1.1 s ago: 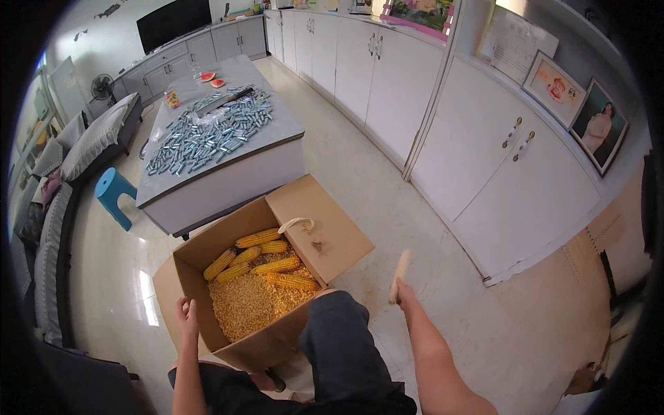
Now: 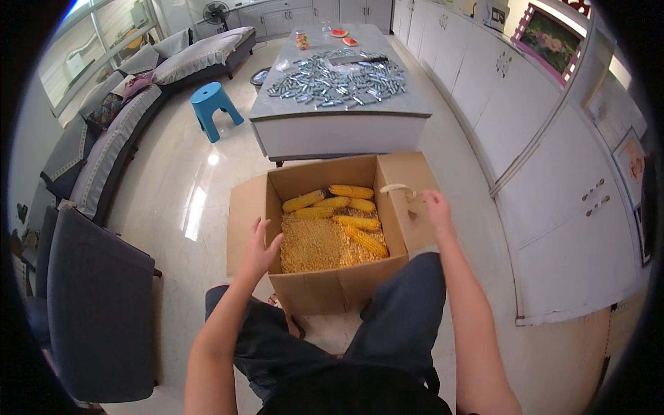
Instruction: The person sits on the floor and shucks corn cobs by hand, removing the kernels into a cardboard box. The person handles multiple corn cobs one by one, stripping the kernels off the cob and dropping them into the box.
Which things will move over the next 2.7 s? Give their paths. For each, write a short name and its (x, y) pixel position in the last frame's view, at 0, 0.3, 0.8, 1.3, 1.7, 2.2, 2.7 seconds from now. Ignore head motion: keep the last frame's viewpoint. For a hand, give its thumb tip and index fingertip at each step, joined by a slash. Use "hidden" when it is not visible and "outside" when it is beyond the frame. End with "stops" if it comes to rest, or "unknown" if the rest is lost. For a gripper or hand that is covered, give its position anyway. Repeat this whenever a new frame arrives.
left hand: (281, 237)/(268, 221) (296, 237)/(273, 209) (303, 233)/(283, 214) (267, 181)/(245, 158) (180, 143)/(162, 124) (90, 156)/(83, 142) (94, 126)/(89, 116)
right hand: (425, 194)/(423, 199) (339, 220)/(345, 200) (323, 225)/(334, 206) (311, 184)/(325, 162) (263, 116)/(284, 95) (138, 114)/(160, 87) (146, 96)/(163, 77)

